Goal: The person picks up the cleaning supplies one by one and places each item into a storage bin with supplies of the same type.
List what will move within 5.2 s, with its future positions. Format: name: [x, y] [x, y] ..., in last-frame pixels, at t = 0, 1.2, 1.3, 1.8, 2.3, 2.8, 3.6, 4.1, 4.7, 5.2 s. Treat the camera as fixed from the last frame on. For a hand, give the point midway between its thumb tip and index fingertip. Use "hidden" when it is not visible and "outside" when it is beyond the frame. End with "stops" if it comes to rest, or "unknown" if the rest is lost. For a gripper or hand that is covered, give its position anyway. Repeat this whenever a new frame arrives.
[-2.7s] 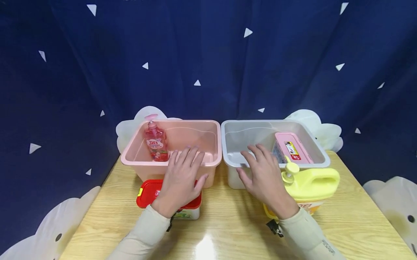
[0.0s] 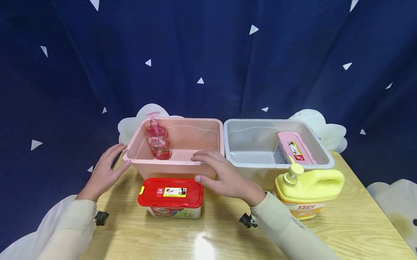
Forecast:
right hand: [195, 169] [185, 170] [185, 171] [183, 174] [185, 180] [198, 179] [246, 156] [293, 144] [339, 143] [342, 154]

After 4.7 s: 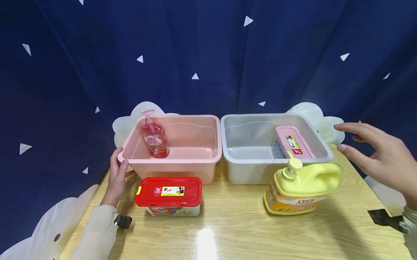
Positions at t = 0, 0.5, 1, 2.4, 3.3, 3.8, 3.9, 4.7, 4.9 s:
right hand: [337, 137] [340, 148] unknown

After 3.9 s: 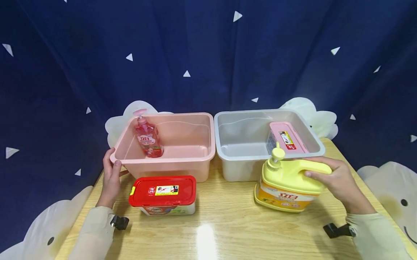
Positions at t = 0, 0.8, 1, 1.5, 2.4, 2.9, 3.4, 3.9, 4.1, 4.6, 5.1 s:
yellow dish soap jug with pump: [290, 184] [287, 184] [287, 184] [291, 179] [291, 177] [290, 172] [288, 167] [288, 162] [288, 160] [286, 158] [284, 154]
right hand: [305, 168] [300, 165] [301, 166] [307, 161] [308, 156] [307, 149] [307, 144] [308, 138] [308, 136] [304, 130] [305, 126]

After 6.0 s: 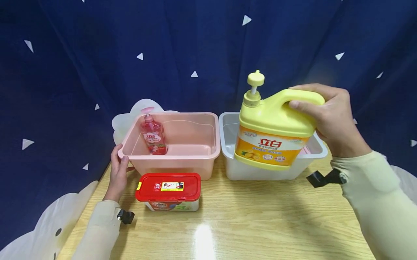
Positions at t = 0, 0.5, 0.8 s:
yellow dish soap jug with pump: [274, 130] [265, 120] hidden
right hand: [293, 98] [281, 88] unknown

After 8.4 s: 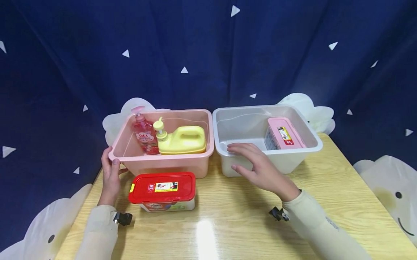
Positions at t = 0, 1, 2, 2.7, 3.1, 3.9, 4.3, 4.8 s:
left hand: [117, 153] [131, 155] [221, 164] [256, 170] [278, 176] [290, 187] [283, 190] [275, 210]
right hand: [230, 157] [248, 160] [276, 160] [302, 155] [313, 154] [323, 146] [316, 143] [318, 142]

